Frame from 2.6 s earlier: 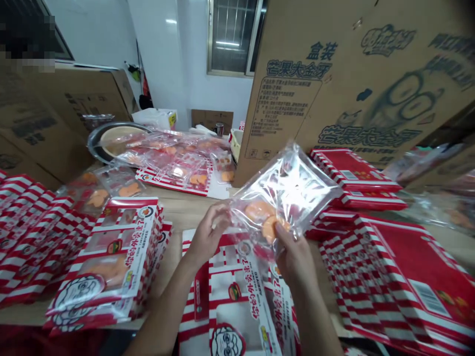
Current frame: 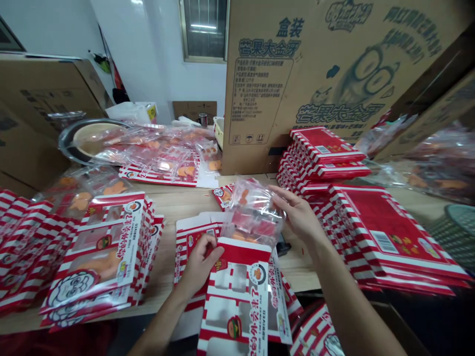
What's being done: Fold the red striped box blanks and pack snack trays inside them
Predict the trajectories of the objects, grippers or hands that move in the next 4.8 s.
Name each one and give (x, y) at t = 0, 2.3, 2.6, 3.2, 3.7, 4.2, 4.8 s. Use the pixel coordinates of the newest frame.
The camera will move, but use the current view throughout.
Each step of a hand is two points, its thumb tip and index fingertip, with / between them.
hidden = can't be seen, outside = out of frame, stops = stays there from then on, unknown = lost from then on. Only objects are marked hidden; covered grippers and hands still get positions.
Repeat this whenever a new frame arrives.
red striped window box: (236, 302) (236, 180) stops
clear wrapped snack tray: hidden (179, 157) (182, 157) (180, 156) (252, 172) (311, 184) (287, 199)
red striped window box: (276, 302) (276, 302) (276, 302) (276, 302) (276, 302) (259, 267) (244, 286)
right hand: (273, 196)/(270, 188) (264, 185)/(262, 183) (266, 189)/(263, 188) (268, 204)/(265, 202) (248, 198)/(241, 192) (296, 199)/(298, 195) (282, 214)/(278, 212)

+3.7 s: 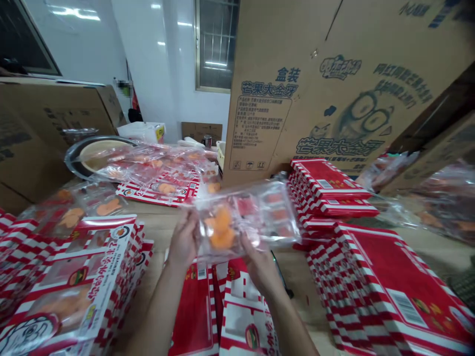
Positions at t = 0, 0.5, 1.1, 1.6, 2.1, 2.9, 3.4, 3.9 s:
clear wrapped snack tray: (245, 220) (312, 238) (284, 257) (276, 271) (262, 313) outside (246, 217) hidden
red striped window box: (246, 311) (249, 327) outside outside outside outside (247, 218) (232, 215)
left hand: (196, 210)/(198, 210) (239, 255)/(236, 254) (220, 274)/(217, 279) (224, 283)/(223, 288) (226, 309)/(213, 321) (217, 306)/(208, 325) (175, 192)/(173, 193) (173, 184)/(170, 184)
right hand: (243, 236)/(237, 227) (297, 242)/(299, 236) (281, 260)/(277, 255) (278, 271)/(273, 268) unknown

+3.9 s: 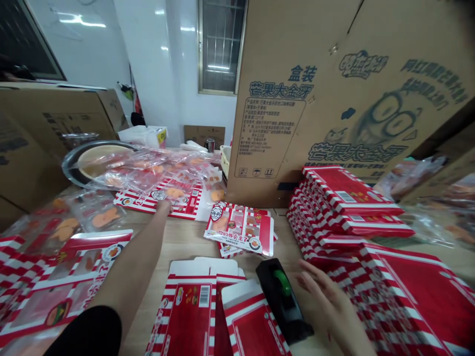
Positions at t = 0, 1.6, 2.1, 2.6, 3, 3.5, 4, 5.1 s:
clear wrapped snack tray: hidden hidden (375, 326) (439, 351) outside outside (305, 280) outside
red striped window box: (254, 324) (254, 324) (254, 324) (254, 324) outside outside outside outside
right hand: (302, 272)/(298, 261) (285, 291)/(275, 279) (293, 295)/(272, 272) (364, 346)/(357, 332) outside/(383, 347) outside/(410, 355) (306, 303)/(288, 287) (256, 345)/(249, 351)

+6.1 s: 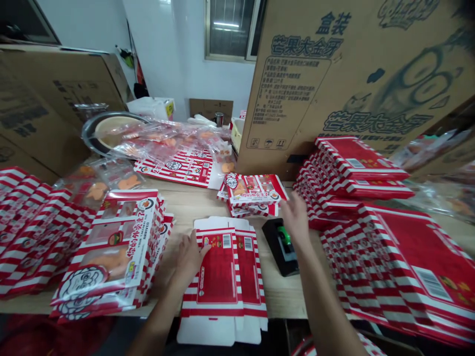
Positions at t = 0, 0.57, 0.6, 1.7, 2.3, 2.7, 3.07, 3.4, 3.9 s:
red striped window box: (213, 275) (234, 286) (234, 287) (234, 285) (232, 295) (236, 303) (236, 308) (236, 313) (235, 312)
left hand: (206, 243)/(195, 231) (221, 240)/(221, 230) (225, 240)/(225, 232) (223, 262)/(213, 237) (218, 241)/(220, 251) (221, 247)/(224, 249) (223, 253)/(218, 250) (222, 259)/(227, 252) (211, 252)/(216, 253)
right hand: (278, 200)/(281, 194) (251, 247)/(253, 231) (251, 248)/(253, 231) (248, 275)/(257, 254) (260, 249)/(255, 238) (247, 253)/(247, 250) (241, 252)/(245, 254) (254, 261)/(246, 261) (259, 272)/(249, 258)

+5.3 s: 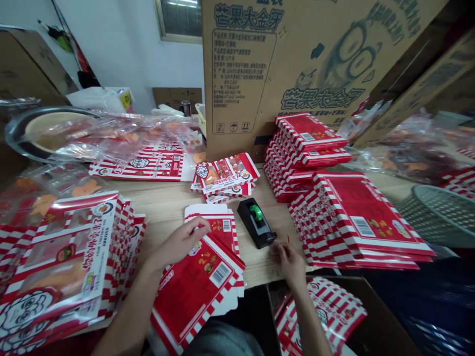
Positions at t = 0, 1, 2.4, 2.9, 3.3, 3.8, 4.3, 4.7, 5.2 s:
red striped window box: (194, 287) (230, 169) hidden (184, 243) (188, 265) (205, 274) (218, 286) (213, 291) (218, 282)
clear wrapped snack tray: (195, 149) hidden (196, 144) (207, 135) (224, 163) (241, 189) (234, 213) (210, 297) (215, 289)
left hand: (206, 228)/(209, 234) (186, 162)/(191, 164) (195, 148)/(193, 150) (183, 171)/(185, 159) (185, 213)/(181, 214) (196, 233)/(195, 230) (202, 235)/(201, 250) (199, 238)/(197, 243) (198, 219)/(196, 214)
right hand: (276, 244)/(274, 249) (248, 236)/(240, 238) unknown

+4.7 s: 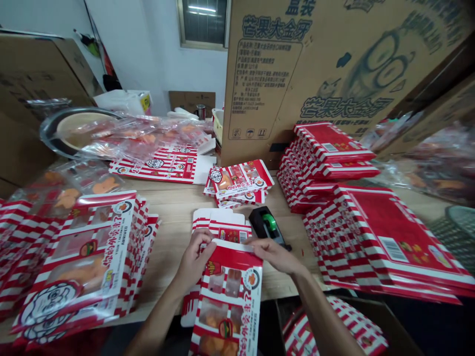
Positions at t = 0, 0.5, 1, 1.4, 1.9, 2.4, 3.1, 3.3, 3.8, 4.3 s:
red striped window box: (228, 302) (236, 294) (209, 277) (210, 305) (209, 308) (211, 315) (214, 324) (213, 323) (213, 318) (220, 319)
clear wrapped snack tray: (226, 309) (234, 301) hidden hidden hidden hidden hidden hidden hidden hidden
left hand: (214, 244)/(212, 249) (214, 225)/(212, 219) (182, 238)/(173, 215) (201, 245)/(200, 262) (202, 244)/(204, 245) (204, 255)/(206, 256) (212, 253)/(211, 259) (207, 255)/(209, 263) (202, 265)/(204, 258) (207, 266)/(208, 260)
right hand: (257, 247)/(252, 254) (255, 225)/(267, 248) (244, 232)/(246, 216) (236, 259)/(231, 270) (229, 254)/(227, 256) (228, 260)/(227, 258) (219, 265)/(218, 264) (215, 264)/(215, 267) (241, 276)/(239, 259) (249, 272)/(243, 262)

